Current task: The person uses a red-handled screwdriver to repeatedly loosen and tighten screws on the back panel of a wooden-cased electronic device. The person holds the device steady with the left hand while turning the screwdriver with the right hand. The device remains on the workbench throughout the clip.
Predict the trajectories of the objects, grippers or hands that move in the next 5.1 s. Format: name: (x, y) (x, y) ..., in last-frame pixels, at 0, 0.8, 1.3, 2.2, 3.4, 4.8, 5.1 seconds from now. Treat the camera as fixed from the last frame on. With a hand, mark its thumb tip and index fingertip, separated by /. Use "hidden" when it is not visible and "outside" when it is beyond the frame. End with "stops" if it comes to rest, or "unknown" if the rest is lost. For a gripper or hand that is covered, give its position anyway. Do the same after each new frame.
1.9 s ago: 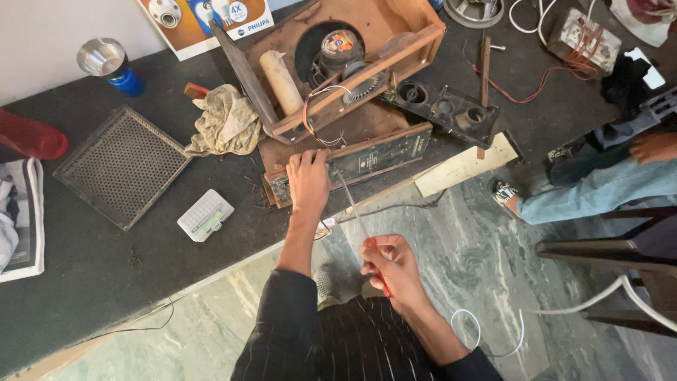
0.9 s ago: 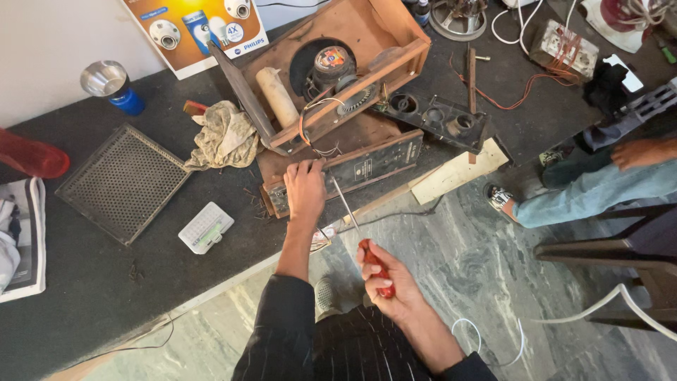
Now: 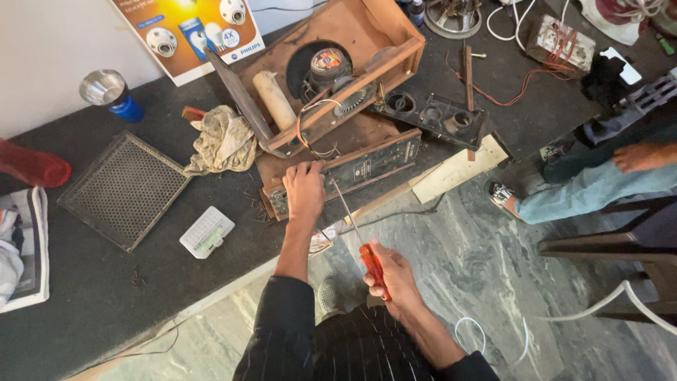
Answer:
red-handled screwdriver: (363, 244) (368, 242) (369, 239) (363, 235) (372, 229) (365, 233) (365, 231)
right hand: (376, 245)/(370, 257) (369, 254)/(375, 255) (369, 253)/(380, 247) (367, 245)/(368, 250) (370, 244)/(380, 236) (365, 238)/(370, 243) (374, 231)/(365, 246)

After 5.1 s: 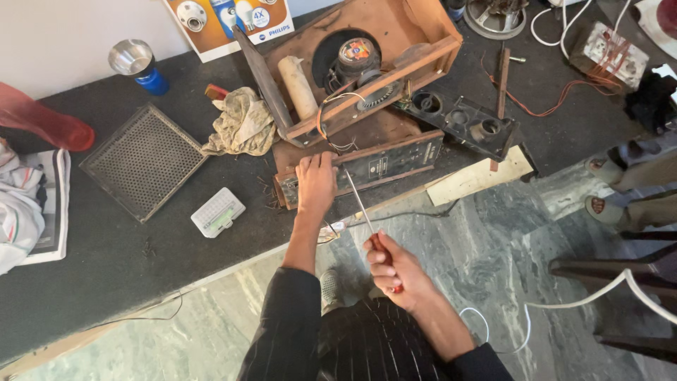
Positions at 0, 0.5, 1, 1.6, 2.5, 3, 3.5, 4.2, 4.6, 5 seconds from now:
right hand: (383, 235)/(372, 249) (379, 235)/(369, 249) (376, 245)/(385, 248) (381, 233)/(372, 251) (380, 234)/(372, 251) (375, 237)/(367, 250) (373, 237)/(366, 249) (369, 244)/(376, 241) (374, 245)/(382, 237) (379, 241)/(377, 243)

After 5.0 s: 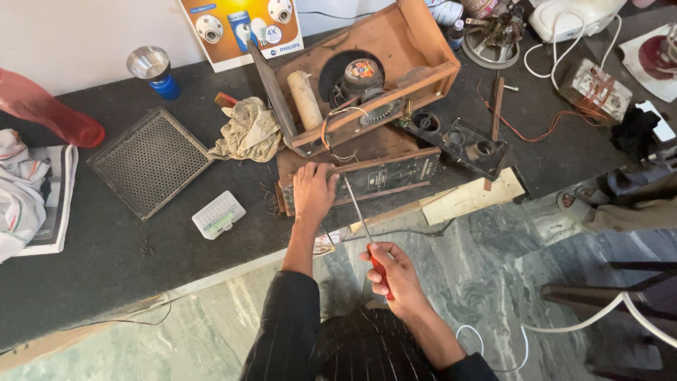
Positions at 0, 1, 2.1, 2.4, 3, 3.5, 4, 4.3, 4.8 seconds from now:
red-handled screwdriver: (370, 241) (368, 237) (367, 235) (368, 235) (368, 235) (370, 240) (314, 256) (306, 252) (300, 247)
left hand: (336, 177)/(330, 167) (336, 177)/(329, 166) (334, 175)/(329, 166) (335, 175)/(329, 166) (333, 176)/(327, 162) (299, 177)/(298, 163) (269, 221)/(269, 204) (266, 216)/(265, 214) (265, 219)/(264, 215)
right hand: (377, 247)/(375, 250) (376, 246)/(367, 240) (374, 241)/(366, 239) (376, 239)/(367, 239) (378, 244)/(369, 242) (373, 249)/(370, 245) (322, 270)/(318, 262) (311, 263)/(311, 260) (302, 257)/(302, 255)

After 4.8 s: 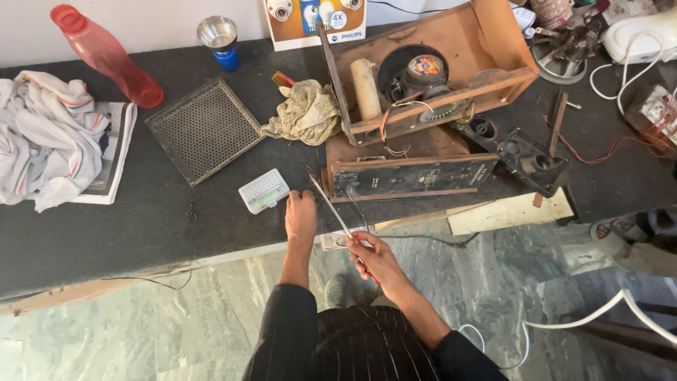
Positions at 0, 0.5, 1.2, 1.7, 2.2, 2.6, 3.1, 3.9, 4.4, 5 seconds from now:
red-handled screwdriver: (347, 232) (353, 225) (376, 228) (396, 239) (391, 249) (388, 248) (386, 247) stops
small metal screw: hidden (317, 162) (344, 157) (368, 164) (366, 178) (364, 178) (363, 176) hidden hidden hidden
left hand: (309, 200)/(308, 196) (311, 166)/(314, 165) (338, 152)/(339, 151) (366, 159)/(365, 166) (364, 172)/(365, 178) (363, 170)/(364, 176) (361, 169)/(360, 175) (353, 175)/(359, 159) stops
right hand: (349, 243)/(347, 240) (355, 237)/(351, 234) (378, 242)/(375, 238) (398, 252)/(395, 251) (391, 260)/(390, 262) (388, 259)/(386, 259) (385, 257)/(383, 259) (387, 253)/(383, 253) (384, 255)/(389, 260) (391, 253)/(378, 260)

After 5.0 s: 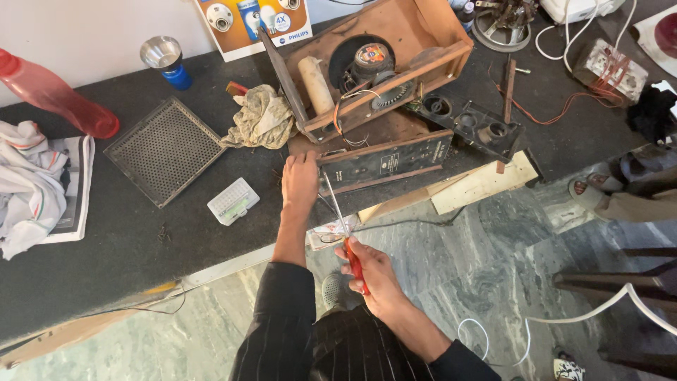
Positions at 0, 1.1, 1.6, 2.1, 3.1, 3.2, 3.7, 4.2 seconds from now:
right hand: (355, 242)/(346, 252) (340, 250)/(353, 242) (341, 247)/(351, 244) (340, 246)/(348, 244) (352, 240)/(347, 244) (344, 243)/(346, 242) (343, 248)/(352, 242) (351, 242)/(351, 246)

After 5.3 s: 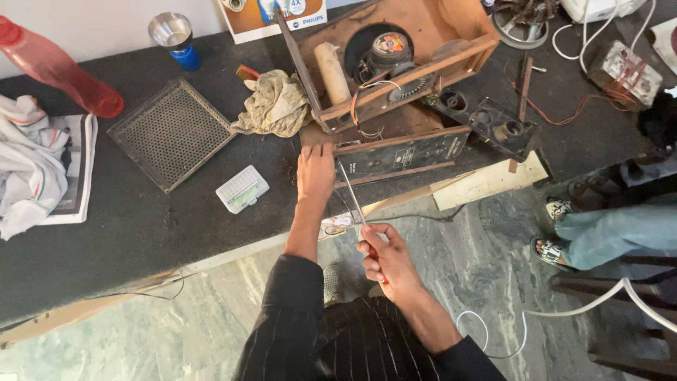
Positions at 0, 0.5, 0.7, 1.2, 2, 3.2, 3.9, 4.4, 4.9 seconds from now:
red-handled screwdriver: (364, 223) (367, 221) (366, 221) (365, 222) (347, 232) (332, 238) (339, 239) (350, 245) (351, 250)
small metal screw: hidden hidden hidden hidden hidden (299, 178) (300, 172) (313, 179) (315, 182)
left hand: (327, 161)/(330, 150) (328, 163)/(330, 150) (329, 167)/(330, 150) (328, 163)/(332, 150) (297, 158)/(300, 149) (296, 183)/(297, 180) (295, 171)/(299, 173) (311, 176)/(312, 182) (314, 179)/(316, 185)
right hand: (367, 230)/(369, 233) (368, 232)/(367, 233) (366, 229)/(365, 234) (375, 224)/(363, 232) (351, 237)/(343, 244) (330, 244)/(329, 245) (338, 247)/(335, 246) (350, 260)/(345, 253) (352, 264)/(346, 257)

